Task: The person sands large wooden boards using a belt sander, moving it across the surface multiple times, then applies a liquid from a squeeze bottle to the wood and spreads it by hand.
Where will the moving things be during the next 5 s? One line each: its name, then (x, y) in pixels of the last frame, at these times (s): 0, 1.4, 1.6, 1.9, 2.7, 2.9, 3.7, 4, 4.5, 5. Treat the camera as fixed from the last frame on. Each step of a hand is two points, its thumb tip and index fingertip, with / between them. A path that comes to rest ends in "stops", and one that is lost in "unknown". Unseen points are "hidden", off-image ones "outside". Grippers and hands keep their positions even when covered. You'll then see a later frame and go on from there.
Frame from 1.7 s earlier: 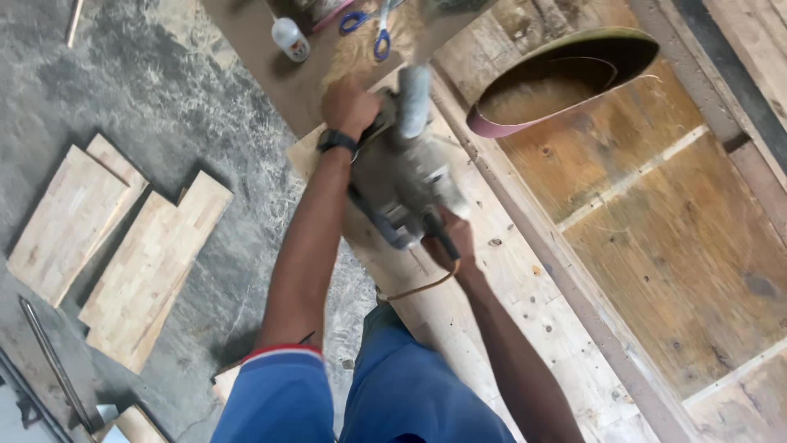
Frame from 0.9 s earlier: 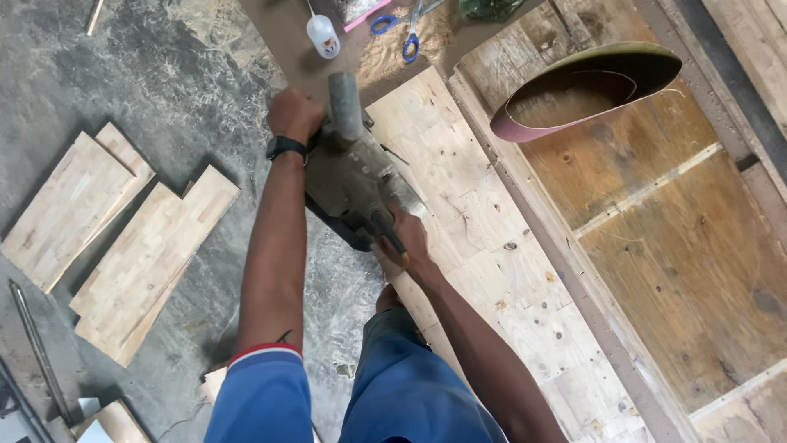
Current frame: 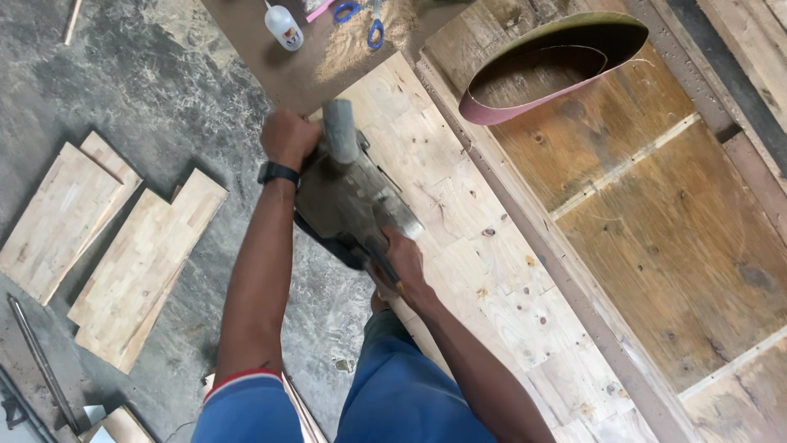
grey belt sander: (347, 199) (342, 180) (330, 190) (326, 188) (413, 135) (407, 147) (316, 202) (311, 193) (388, 143) (412, 144)
left hand: (306, 122)/(312, 130) (305, 107)/(296, 115) (288, 110)/(285, 126) (275, 113)/(281, 124) (395, 45)/(384, 36) (382, 64)/(369, 52) (266, 131)/(264, 141) (259, 122)/(264, 130) (360, 56)/(344, 51) (382, 63)/(378, 51)
right hand: (372, 261)/(379, 246) (376, 225)/(369, 225) (356, 247)/(358, 233) (355, 248)/(358, 230) (432, 204)/(438, 195) (427, 204)/(426, 202) (346, 260)/(348, 238) (347, 237)/(344, 222) (406, 190)/(406, 179) (434, 211)/(439, 202)

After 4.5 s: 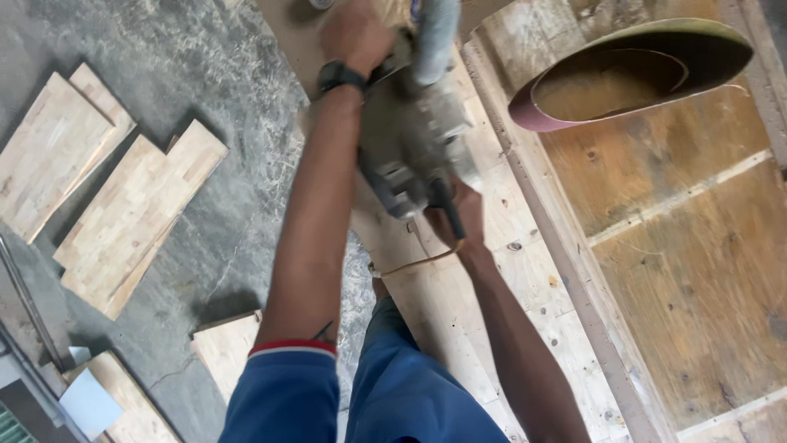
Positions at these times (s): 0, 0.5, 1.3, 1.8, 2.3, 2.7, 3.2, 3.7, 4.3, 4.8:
grey belt sander: (413, 133) (440, 137) (340, 199) (373, 208) (413, 242) (411, 245) (391, 251) (394, 240) (466, 200) (475, 216)
left hand: (392, 24)/(374, 15) (417, 36)/(414, 20) (296, 112)/(297, 121) (353, 84)/(339, 90) (397, 115)/(393, 32) (384, 95)/(375, 68) (358, 162)/(348, 172) (347, 151)/(353, 157) (442, 101)/(434, 112) (458, 116)/(450, 128)
right hand: (429, 191)/(430, 179) (456, 218)/(463, 209) (367, 267)/(371, 248) (406, 279)/(405, 245) (458, 322)/(456, 313) (453, 327)/(453, 321) (420, 309)/(425, 296) (416, 301)/(421, 286) (491, 272)/(489, 264) (494, 291)/(499, 289)

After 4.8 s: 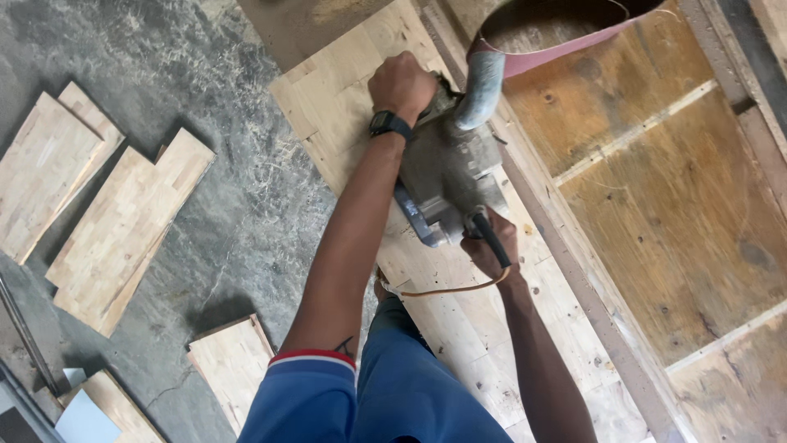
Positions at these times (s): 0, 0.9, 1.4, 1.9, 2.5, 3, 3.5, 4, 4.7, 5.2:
grey belt sander: (445, 166) (346, 200) (417, 164) (413, 171) (350, 196) (386, 94) (436, 116) (459, 189) (364, 235) (340, 167)
left hand: (422, 75)/(415, 84) (294, 118)/(301, 123) (392, 70)/(382, 83) (382, 76)/(380, 79) (300, 114)/(305, 120) outside (405, 13)/(401, 13) (436, 101)/(434, 106) (324, 154)/(322, 163) (287, 84)/(285, 95)
right hand: (469, 237)/(473, 233) (376, 258)/(377, 238) (439, 226)/(439, 225) (435, 239)/(434, 226) (380, 256)/(385, 240) (411, 146)/(406, 141) (461, 184)/(473, 176) (481, 260)/(485, 252) (392, 290)/(392, 269) (374, 221)/(373, 198)

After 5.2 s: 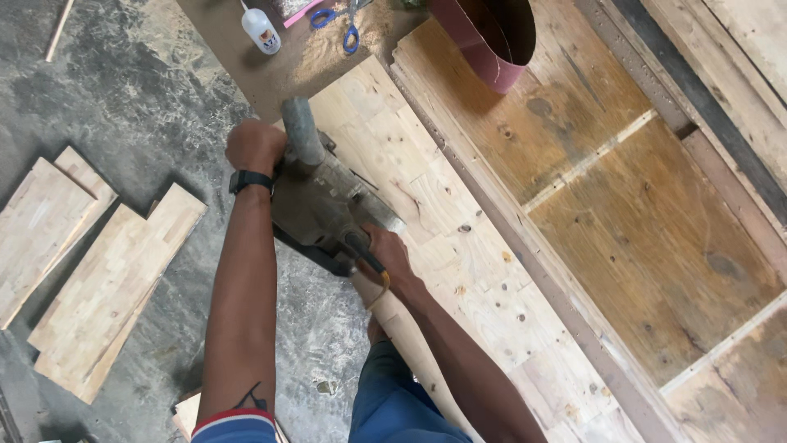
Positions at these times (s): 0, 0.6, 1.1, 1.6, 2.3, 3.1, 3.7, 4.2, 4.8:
grey belt sander: (323, 207) (406, 169) (404, 237) (316, 210) (364, 267) (353, 246) (361, 140) (375, 163) (366, 155)
left hand: (270, 134)/(269, 144) (370, 84)/(362, 94) (367, 150)/(363, 159) (262, 133)/(264, 140) (316, 191)/(318, 199) (307, 170)/(310, 182) (303, 42)/(309, 51) (264, 139)/(268, 146) (301, 66)/(303, 72)
right hand: (358, 256)/(357, 235) (437, 230)/(434, 213) (426, 296)/(430, 281) (340, 264)/(342, 246) (395, 330)/(399, 310) (383, 306)/(384, 287) (400, 206)/(399, 189) (415, 227)/(417, 213) (409, 217)/(410, 201)

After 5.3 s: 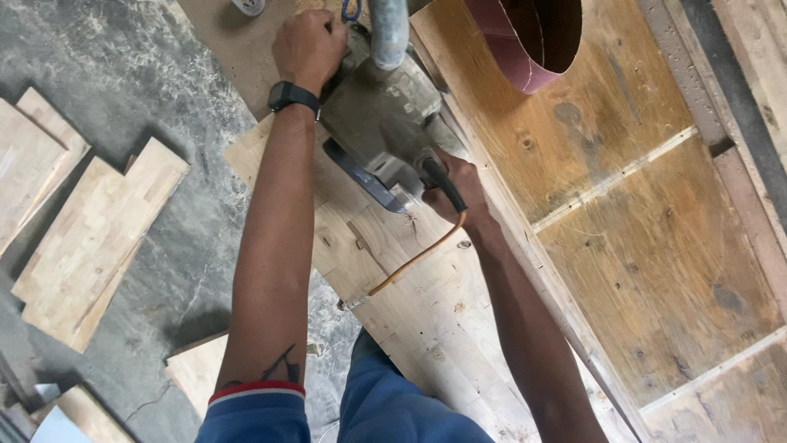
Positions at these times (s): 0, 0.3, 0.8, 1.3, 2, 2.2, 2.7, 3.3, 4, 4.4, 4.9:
grey belt sander: (384, 123) (411, 146) (459, 212) (398, 218) (309, 250) (313, 234) (370, 159) (388, 181) (283, 232) (290, 185) (371, 141)
left hand: (335, 23)/(329, 39) (368, 48)/(361, 71) (415, 124)/(413, 136) (351, 130)/(351, 143) (245, 178)/(250, 188) (252, 160)/(259, 170) (324, 70)/(323, 81) (354, 89)/(347, 96) (216, 163)/(224, 168) (231, 102)/(230, 114) (326, 50)/(321, 43)
right hand: (433, 196)/(432, 177) (464, 221)/(460, 204) (492, 284)/(496, 272) (432, 286)/(433, 271) (346, 309)/(348, 289) (351, 291)/(351, 269) (412, 229)/(407, 217) (423, 244)/(420, 238) (321, 289)/(320, 274) (334, 235)/(334, 225) (405, 213)/(405, 202)

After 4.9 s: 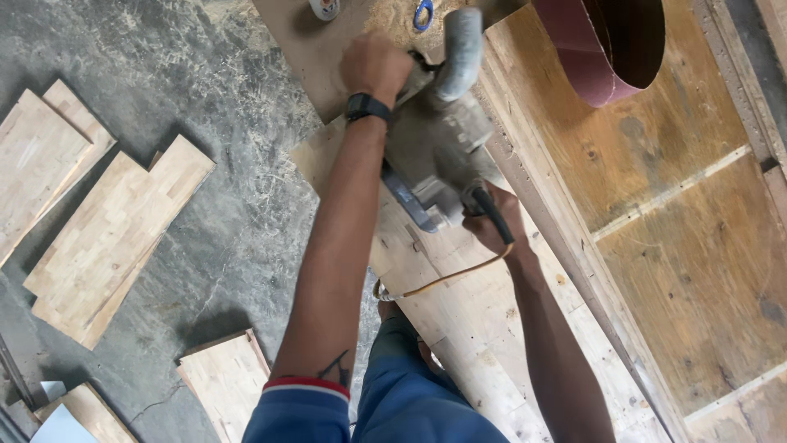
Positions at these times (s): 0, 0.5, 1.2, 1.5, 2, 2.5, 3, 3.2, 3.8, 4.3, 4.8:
grey belt sander: (435, 148) (452, 163) (361, 201) (347, 195) (415, 174) (479, 182) (427, 221) (387, 237) (349, 208) (404, 153) (472, 187)
left hand: (393, 57)/(386, 50) (417, 68)/(415, 74) (313, 113)/(311, 121) (287, 112)/(297, 119) (370, 80)/(365, 85) (450, 93)/(440, 92) (383, 133)/(390, 140) (343, 156)/(347, 165) (283, 129)/(290, 140) (354, 59)/(347, 63) (437, 90)/(432, 105)
right hand: (469, 219)/(470, 208) (476, 229)/(478, 224) (391, 261)/(393, 240) (383, 254)/(379, 230) (450, 238)/(446, 216) (508, 263)/(511, 250) (451, 289)/(456, 277) (412, 301)/(413, 273) (382, 271)/(383, 247) (439, 217)/(439, 202) (498, 268)/(499, 253)

